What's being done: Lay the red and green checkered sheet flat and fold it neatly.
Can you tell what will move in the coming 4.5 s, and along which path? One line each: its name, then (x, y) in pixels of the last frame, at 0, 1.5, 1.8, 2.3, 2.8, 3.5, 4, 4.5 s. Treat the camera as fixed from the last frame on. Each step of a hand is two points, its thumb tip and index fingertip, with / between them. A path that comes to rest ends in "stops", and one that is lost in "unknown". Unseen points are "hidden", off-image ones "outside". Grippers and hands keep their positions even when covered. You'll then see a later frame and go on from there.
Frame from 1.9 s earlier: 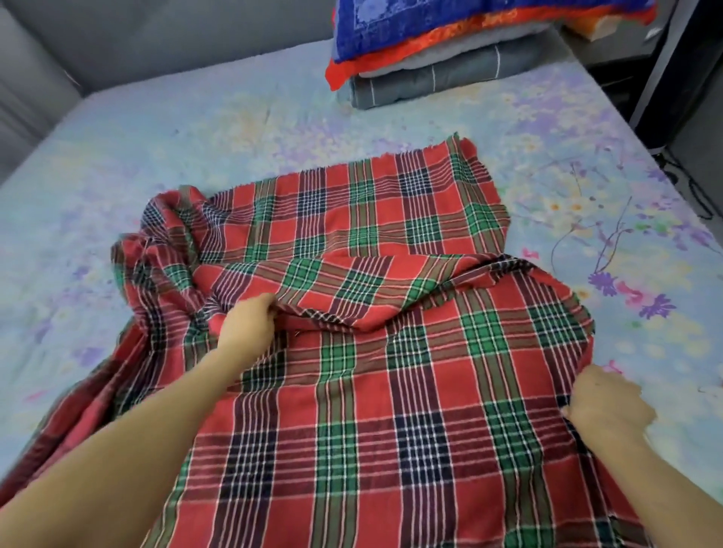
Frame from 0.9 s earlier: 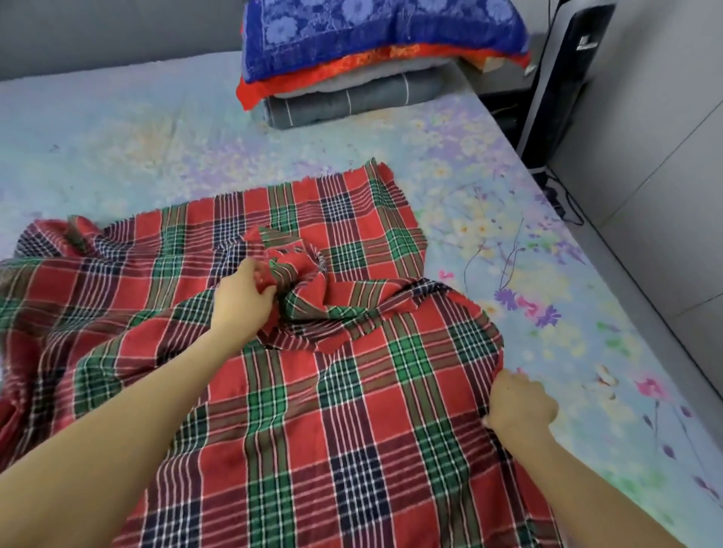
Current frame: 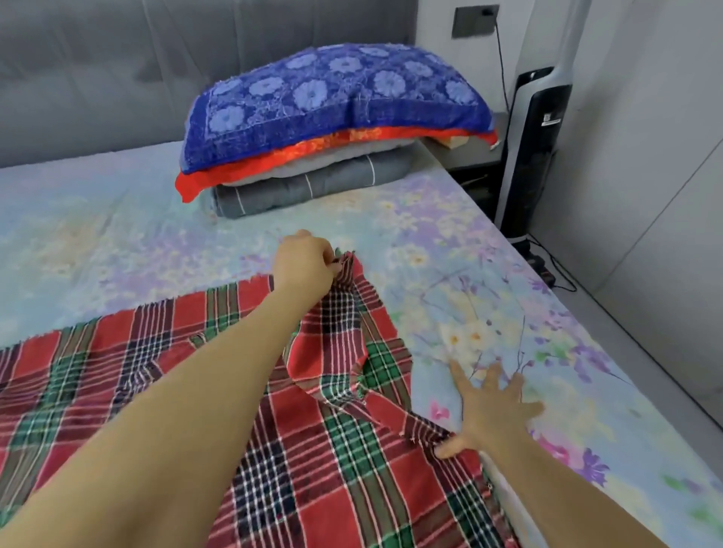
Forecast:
red and green checkered sheet: (277, 435) outside outside hidden hidden hidden hidden hidden
left hand: (337, 259)/(326, 260) (284, 483)/(301, 461) outside unknown
right hand: (432, 450)/(457, 356) (446, 444)/(468, 392) outside unknown

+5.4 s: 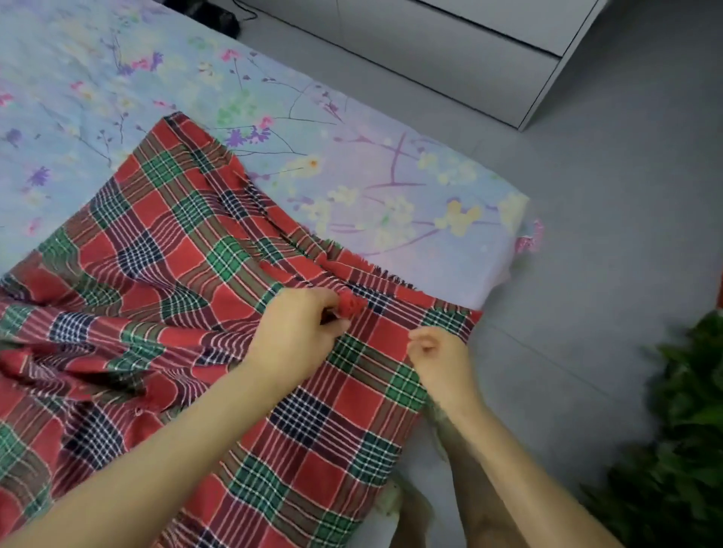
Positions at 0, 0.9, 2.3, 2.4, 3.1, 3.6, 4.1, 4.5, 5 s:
red and green checkered sheet: (209, 350) (308, 327) (274, 327) (279, 322) (248, 368) (82, 439) outside outside (23, 321)
left hand: (351, 315)/(338, 319) (432, 333)/(437, 334) (418, 325)/(415, 320) (422, 324)/(421, 322) (412, 359)/(416, 358) (343, 406)/(334, 414) outside outside outside
right hand: (413, 342)/(405, 339) (487, 347)/(485, 341) (473, 345)/(486, 324) (466, 334)/(473, 316) (437, 359)/(448, 370) (343, 348)/(338, 384) (267, 228)/(265, 245) (241, 183)/(238, 190) (230, 125)/(233, 128)

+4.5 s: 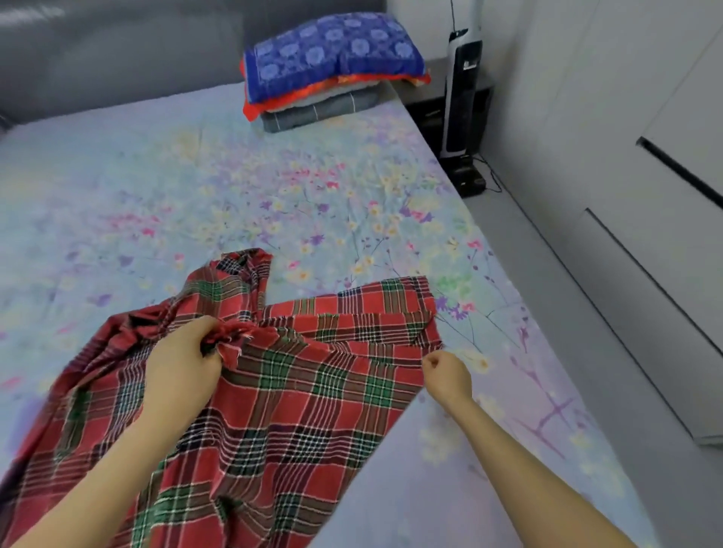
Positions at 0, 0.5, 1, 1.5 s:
red and green checkered sheet: (232, 401) (274, 361) (296, 317) (278, 333)
left hand: (211, 349)/(224, 334) (272, 319)/(281, 313) (333, 301)/(339, 292) (313, 302)/(320, 291)
right hand: (429, 361)/(427, 372) (442, 301)/(441, 299) (425, 276)/(417, 271) (418, 283)/(400, 279)

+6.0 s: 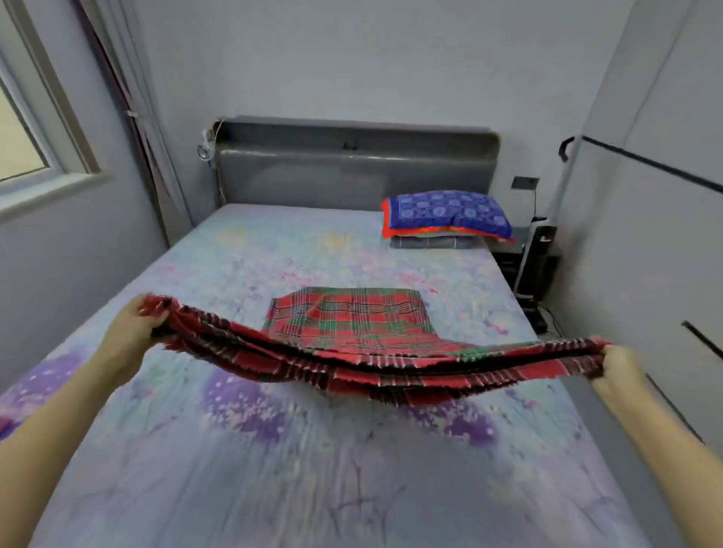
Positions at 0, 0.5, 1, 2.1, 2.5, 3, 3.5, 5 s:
red and green checkered sheet: (361, 350) (366, 459) (377, 466) (426, 493) (401, 490) (383, 488) (376, 495) (376, 434)
left hand: (166, 309)/(170, 305) outside outside outside outside outside outside outside/(313, 524)

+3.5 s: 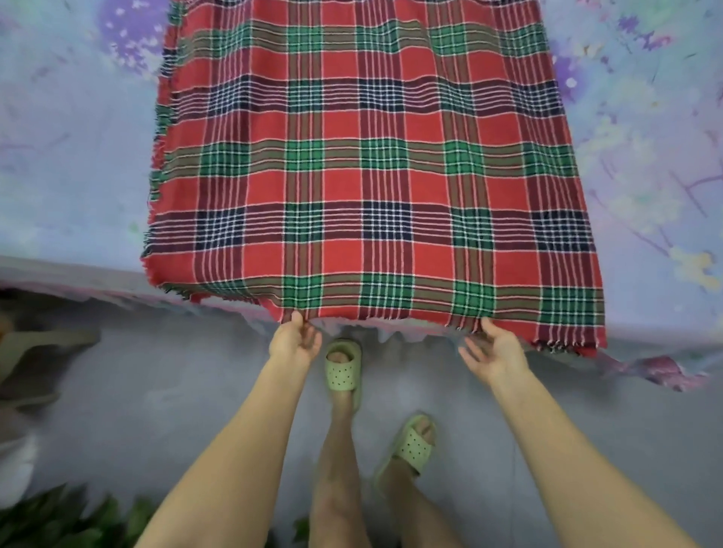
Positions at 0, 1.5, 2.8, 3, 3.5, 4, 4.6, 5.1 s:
red and green checkered sheet: (367, 147) outside outside outside outside outside outside outside
left hand: (302, 312)/(304, 312) (169, 120)/(188, 78) unknown
right hand: (473, 322)/(473, 325) (576, 133)/(575, 75) unknown

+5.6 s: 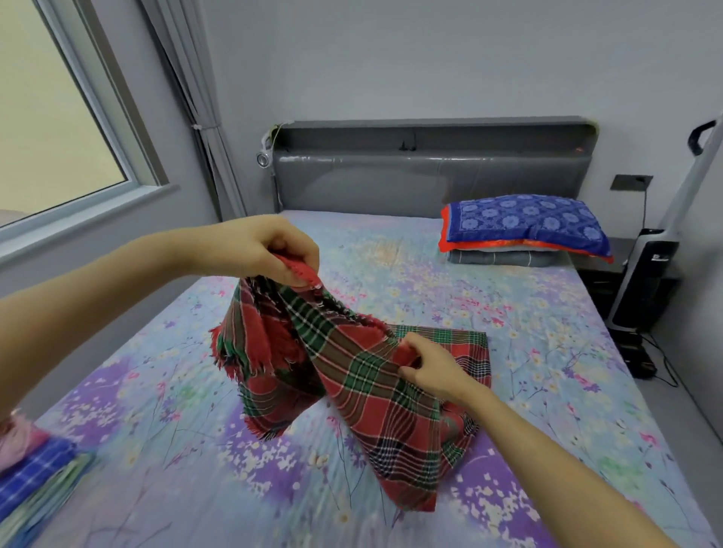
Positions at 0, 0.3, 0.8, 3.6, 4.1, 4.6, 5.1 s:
red and green checkered sheet: (350, 379) (342, 356) (374, 338) (376, 513) outside outside (388, 525)
left hand: (314, 286)/(305, 293) (296, 238)/(287, 247) (277, 270)/(274, 258) outside outside outside outside
right hand: (397, 368)/(399, 356) (426, 360)/(432, 368) (484, 341)/(487, 316) outside outside outside outside

